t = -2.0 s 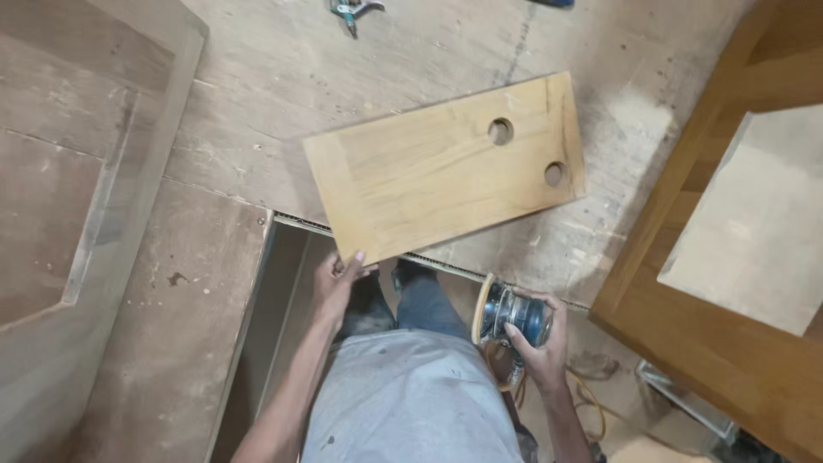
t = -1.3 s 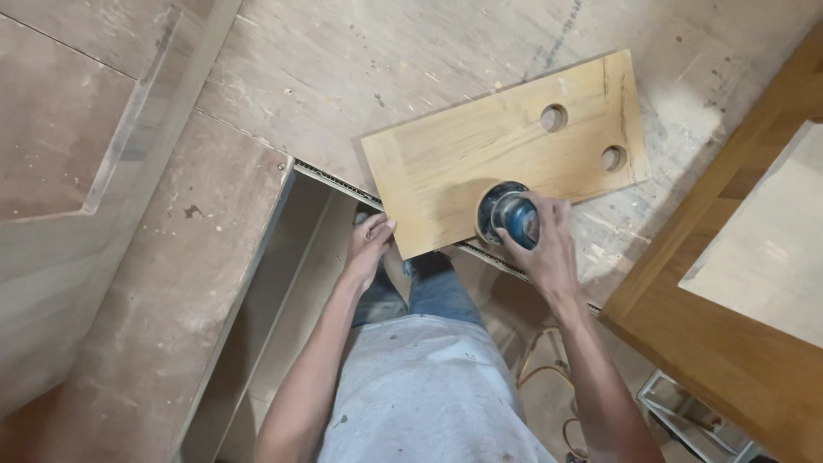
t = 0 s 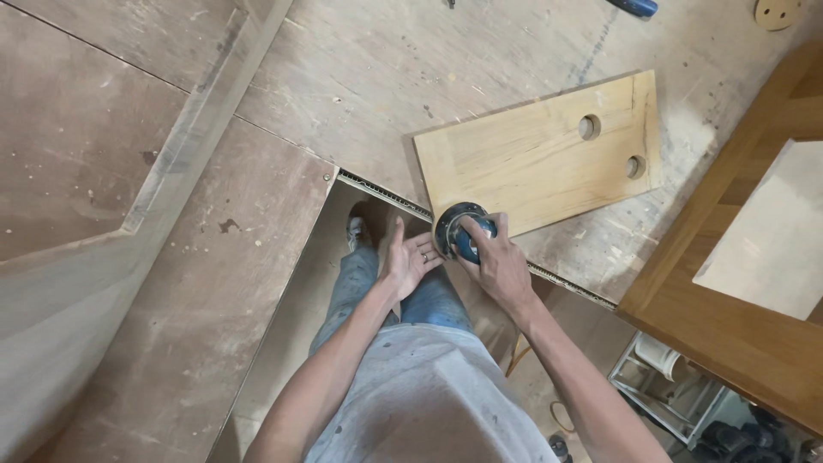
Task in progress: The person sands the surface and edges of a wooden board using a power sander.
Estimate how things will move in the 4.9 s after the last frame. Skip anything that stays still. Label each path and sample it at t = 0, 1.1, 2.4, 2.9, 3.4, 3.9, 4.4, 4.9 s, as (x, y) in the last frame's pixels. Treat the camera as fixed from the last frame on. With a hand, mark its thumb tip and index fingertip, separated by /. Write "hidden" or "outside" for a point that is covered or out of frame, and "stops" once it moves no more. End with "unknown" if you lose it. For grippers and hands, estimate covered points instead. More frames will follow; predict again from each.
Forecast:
blue orbital power sander: (464, 233) (436, 193) (417, 136) (420, 102) (434, 193) (427, 180) (424, 101) (431, 198)
left hand: (395, 218)/(444, 231) (375, 201)/(413, 213) (427, 233)/(423, 220) (428, 232)/(423, 221) (376, 198)/(414, 213) (371, 200)/(412, 214) (417, 263)/(413, 236) (377, 218)/(387, 218)
right hand: (454, 251)/(460, 223) (426, 213)/(429, 178) (407, 152)/(411, 115) (407, 118)/(416, 73) (419, 212)/(424, 179) (414, 199)/(419, 165) (410, 115)/(418, 73) (418, 219)/(419, 182)

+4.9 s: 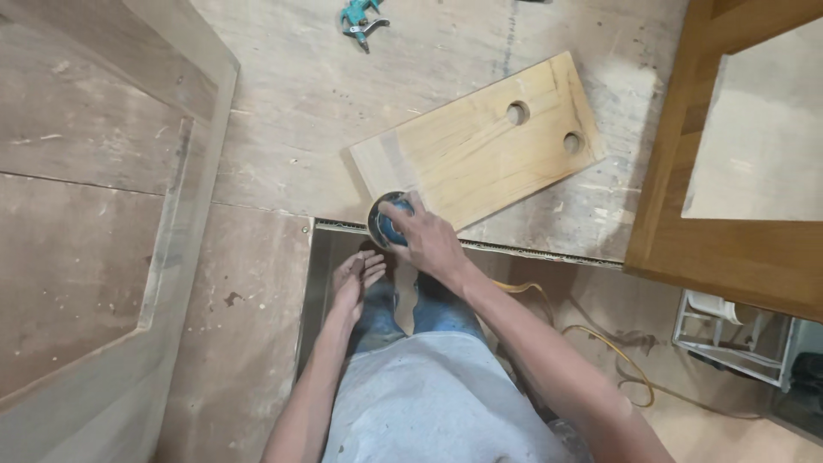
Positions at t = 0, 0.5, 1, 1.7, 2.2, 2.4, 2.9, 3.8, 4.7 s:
blue orbital power sander: (393, 220) (405, 231) (428, 223) (458, 207) (478, 196) (484, 194) (509, 185) (541, 168) (565, 154)
left hand: (363, 253)/(373, 250) (356, 234)/(394, 238) (391, 238)/(397, 234) (404, 244)/(401, 234) (403, 243)/(401, 233) (404, 245)/(401, 234) (405, 242)/(402, 232) (405, 241)/(403, 232) (398, 244)/(401, 236)
right hand: (388, 243)/(378, 210) (398, 255)/(394, 219) (418, 240)/(418, 212) (448, 224)/(453, 195) (465, 209)/(475, 180) (472, 206)/(483, 178) (494, 193)/(510, 166) (529, 174)/(546, 149) (554, 154)/(573, 137)

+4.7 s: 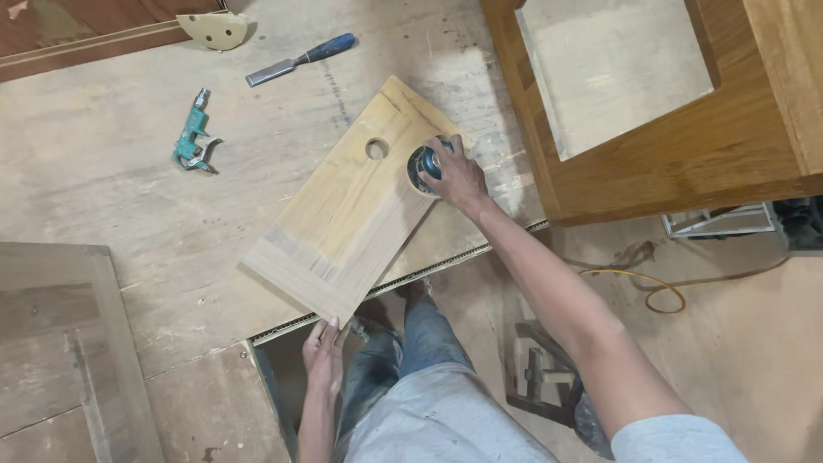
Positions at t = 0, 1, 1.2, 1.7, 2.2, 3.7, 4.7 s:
blue orbital power sander: (431, 166) (389, 217) (368, 239) (319, 275) (313, 256) (372, 173) (411, 141)
right hand: (421, 171)/(429, 148) (376, 229)/(380, 204) (362, 250)/(359, 227) (310, 296)/(302, 277) (314, 277)/(292, 250) (363, 184)/(365, 156) (399, 148)/(408, 123)

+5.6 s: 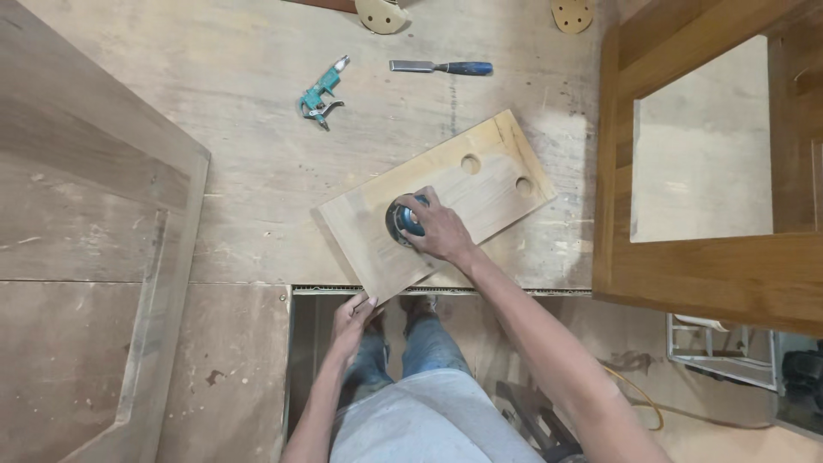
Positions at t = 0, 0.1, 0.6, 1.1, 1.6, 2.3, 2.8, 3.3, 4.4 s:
blue orbital power sander: (409, 219) (395, 221) (345, 215) (386, 178) (400, 172) (355, 195) (403, 167) (437, 149) (465, 132)
left hand: (377, 298)/(376, 286) (378, 297)/(378, 285) (377, 299)/(376, 288) (377, 300)/(376, 287) (376, 300)/(377, 288) (367, 289)/(368, 298) (372, 284)/(361, 308) stops
right hand: (404, 234)/(399, 204) (391, 238)/(382, 209) (342, 233)/(335, 206) (378, 192)/(379, 162) (393, 188)/(394, 155) (350, 214)/(343, 176) (394, 183)/(398, 148) (428, 162)/(436, 131) (455, 138)/(467, 108)

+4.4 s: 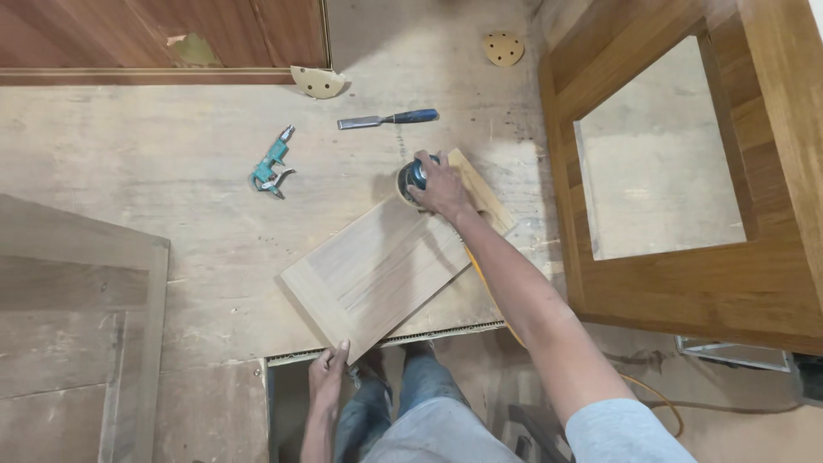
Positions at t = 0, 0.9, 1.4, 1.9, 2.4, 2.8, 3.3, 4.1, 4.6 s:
blue orbital power sander: (417, 180) (386, 214) (437, 169) (454, 156) (463, 157) (467, 157) (471, 160) (485, 177) (498, 190)
left hand: (345, 342)/(335, 368) (344, 343)/(344, 363) (344, 344)/(354, 344) stops
right hand: (408, 187)/(415, 157) (380, 228)/(378, 199) (426, 174)/(438, 149) (444, 158)/(457, 133) (453, 160)/(467, 138) (456, 159)/(471, 138) (461, 161)/(477, 142) (474, 178)/(489, 160) (487, 192)/(504, 171)

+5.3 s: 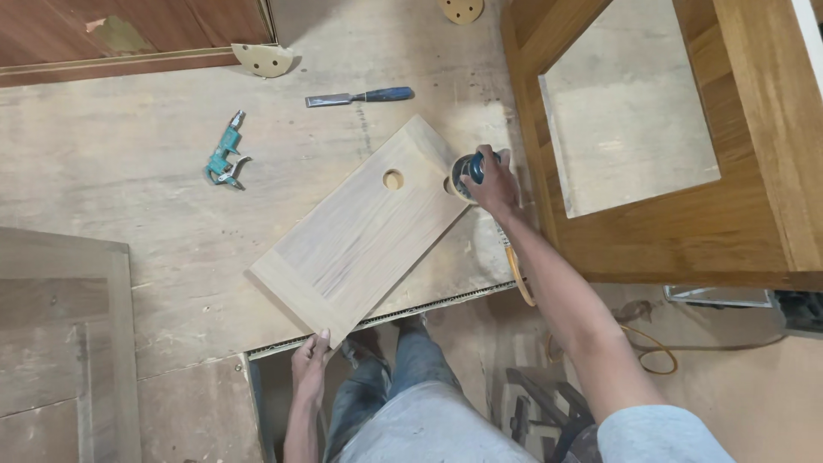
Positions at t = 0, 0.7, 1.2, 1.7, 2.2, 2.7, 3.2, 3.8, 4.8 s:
blue orbital power sander: (473, 175) (408, 247) (395, 255) (451, 184) (455, 157) (412, 176) (392, 213) (423, 144) (335, 212)
left hand: (326, 331)/(335, 339) (328, 333)/(331, 346) (327, 331)/(324, 357) (327, 334)/(336, 342) (326, 335)/(336, 338) stops
right hand: (461, 177)/(477, 154) (399, 262)/(400, 230) (389, 274)/(385, 243) (442, 190)/(454, 165) (446, 160)/(460, 138) (407, 187)/(408, 156) (385, 227)/(384, 198) (414, 148)/(426, 122) (337, 235)/(320, 201)

